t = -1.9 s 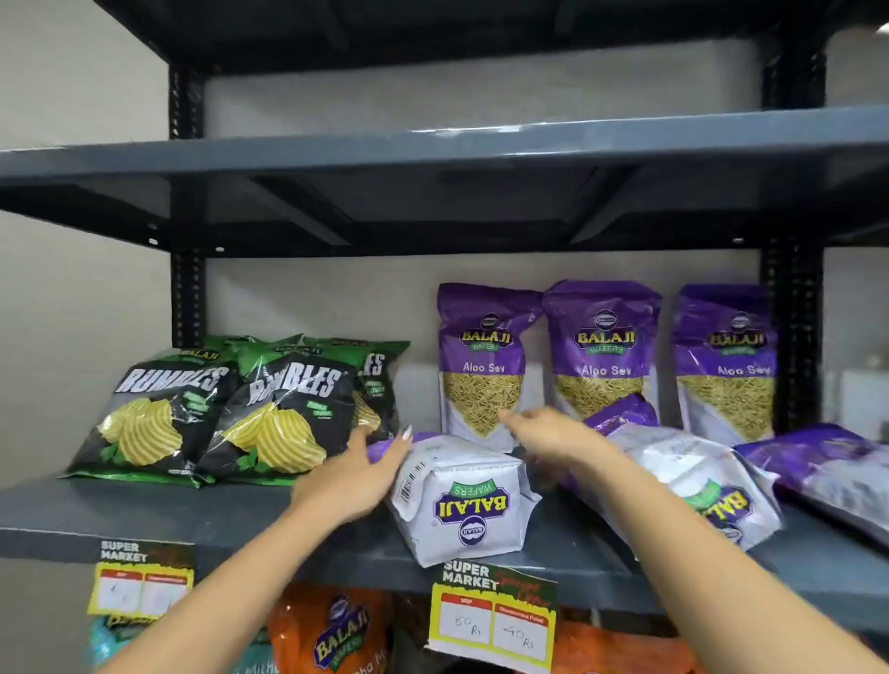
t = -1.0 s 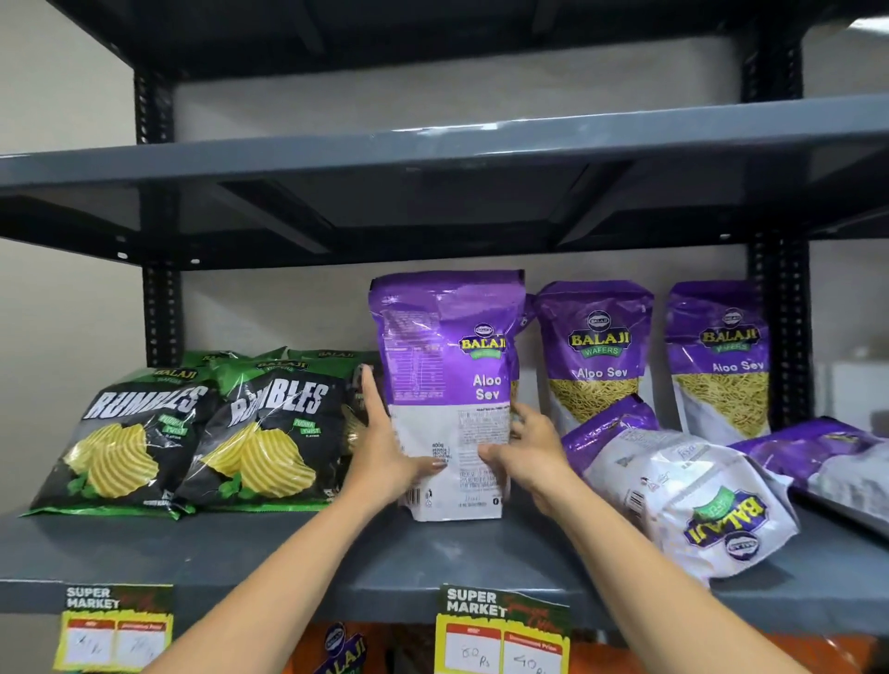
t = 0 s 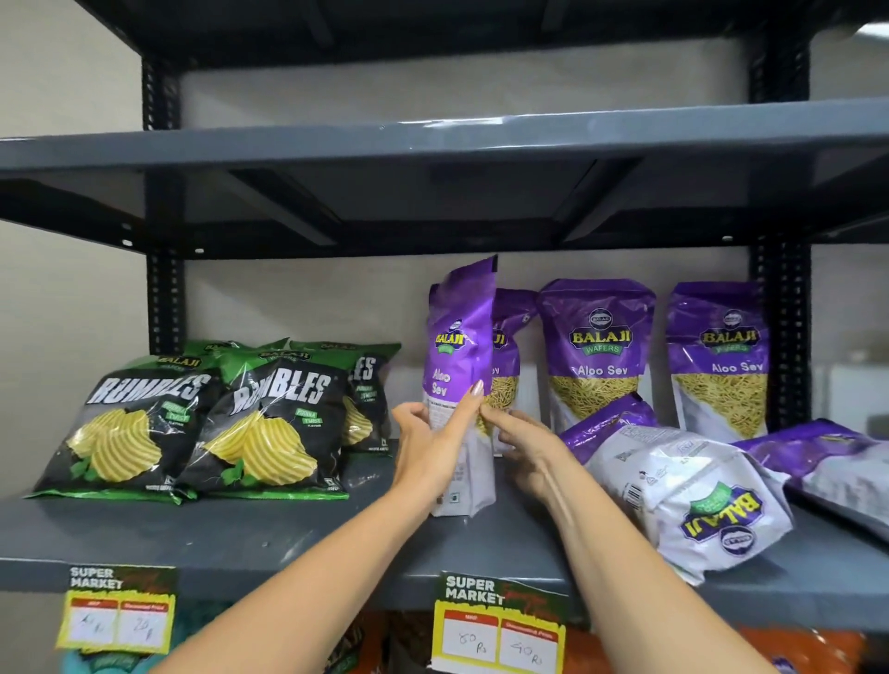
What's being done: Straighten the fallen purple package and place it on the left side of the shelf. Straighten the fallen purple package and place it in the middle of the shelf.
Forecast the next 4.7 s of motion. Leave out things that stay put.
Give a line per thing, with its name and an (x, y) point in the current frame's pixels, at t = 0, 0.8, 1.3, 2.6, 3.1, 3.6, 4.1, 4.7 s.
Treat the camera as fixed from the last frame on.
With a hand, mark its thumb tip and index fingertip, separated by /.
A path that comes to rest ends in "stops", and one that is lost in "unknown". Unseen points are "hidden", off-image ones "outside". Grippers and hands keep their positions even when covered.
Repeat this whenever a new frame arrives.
purple Balaji Aloo Sev pouch: (461, 386) (446, 391) (439, 399) (425, 403) stops
purple Balaji Aloo Sev pouch: (674, 482) (674, 482) (674, 482) (676, 487) (620, 389) (627, 387) (625, 385) (623, 394)
left hand: (478, 391)/(434, 409) (397, 379)/(421, 414) (408, 421)/(413, 418) (655, 453)/(598, 463) (649, 458)/(546, 354) (638, 465)/(582, 350) (690, 440)/(612, 415) (589, 381)/(581, 407)
right hand: (480, 412)/(490, 413) (445, 426)/(486, 421) (438, 441)/(481, 423) (659, 450)/(680, 451) (650, 430)/(651, 398) (669, 386)/(648, 394) (664, 415)/(659, 413) (667, 402)/(649, 410)

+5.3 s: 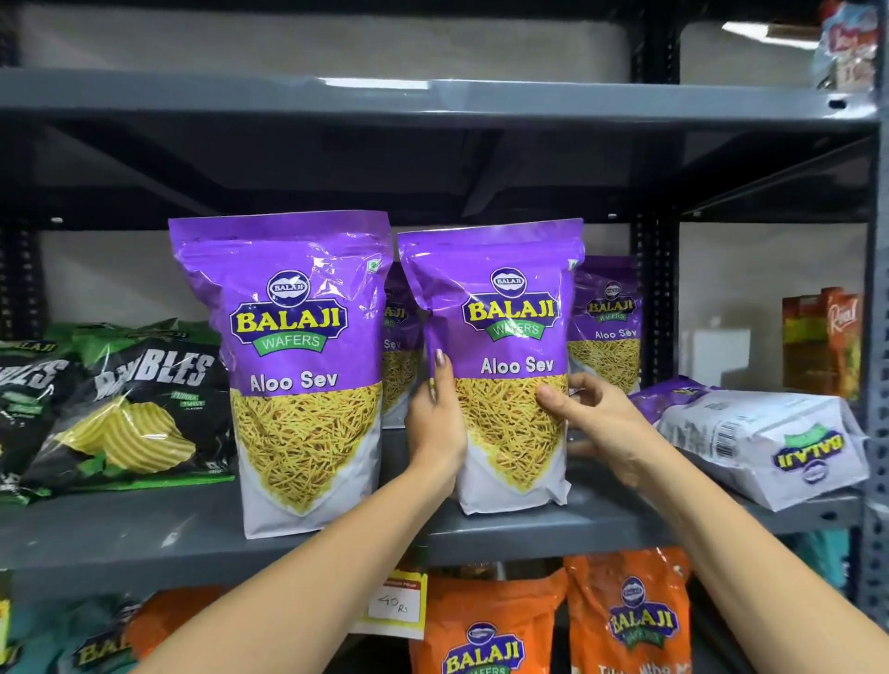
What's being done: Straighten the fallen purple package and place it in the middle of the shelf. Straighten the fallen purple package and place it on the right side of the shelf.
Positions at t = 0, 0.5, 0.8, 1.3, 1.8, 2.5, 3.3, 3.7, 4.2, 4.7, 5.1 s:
purple Balaji Aloo Sev pouch: (750, 442) (750, 442) (749, 433) (718, 389) (659, 343) (673, 345) (656, 347) (665, 355) (676, 356) stops
left hand: (436, 353)/(451, 382) (718, 504)/(681, 424) (707, 421)/(636, 407) (751, 399)/(675, 380) (660, 432)/(612, 333) (738, 371)/(648, 369) (601, 345)/(603, 377) (594, 347)/(620, 381) (621, 355)/(603, 379) (523, 407)/(466, 356) (521, 410)/(467, 361)
right hand: (540, 399)/(544, 390) (652, 313)/(657, 356) (714, 372)/(749, 374) (704, 356)/(730, 362) (670, 371)/(682, 347) (699, 365)/(701, 357) (688, 343)/(661, 373) (708, 360)/(693, 379) (729, 367)/(717, 375) (554, 406)/(575, 357) (529, 422)/(560, 355)

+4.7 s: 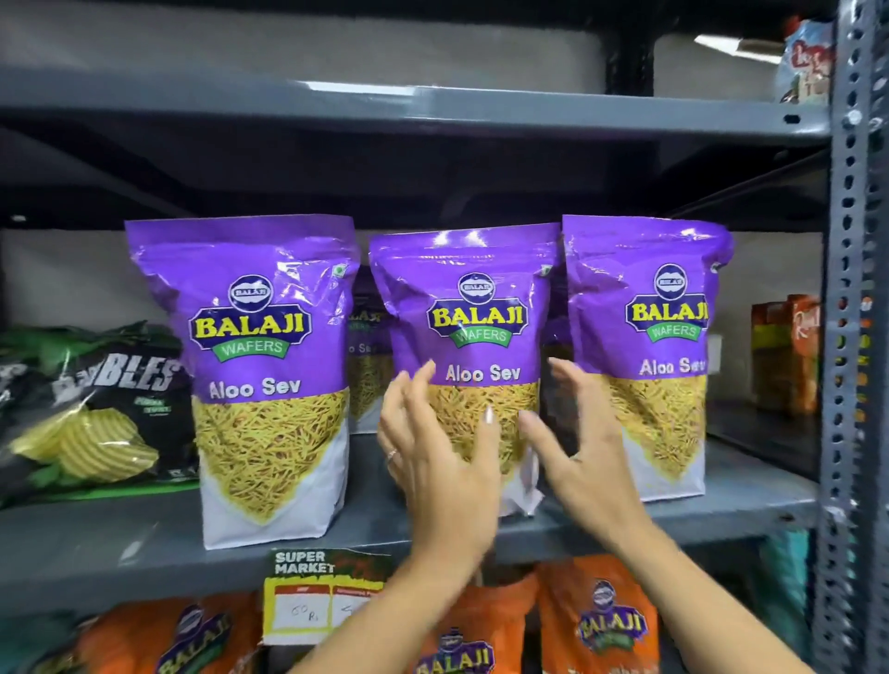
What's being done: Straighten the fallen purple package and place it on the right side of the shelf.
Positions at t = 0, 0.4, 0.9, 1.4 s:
left hand: (487, 414)/(432, 363) (487, 417)/(435, 367) (330, 424)/(320, 364) (221, 449)/(179, 379)
right hand: (519, 413)/(541, 364) (493, 429)/(528, 361) (488, 425)/(516, 366) (301, 438)/(335, 363)

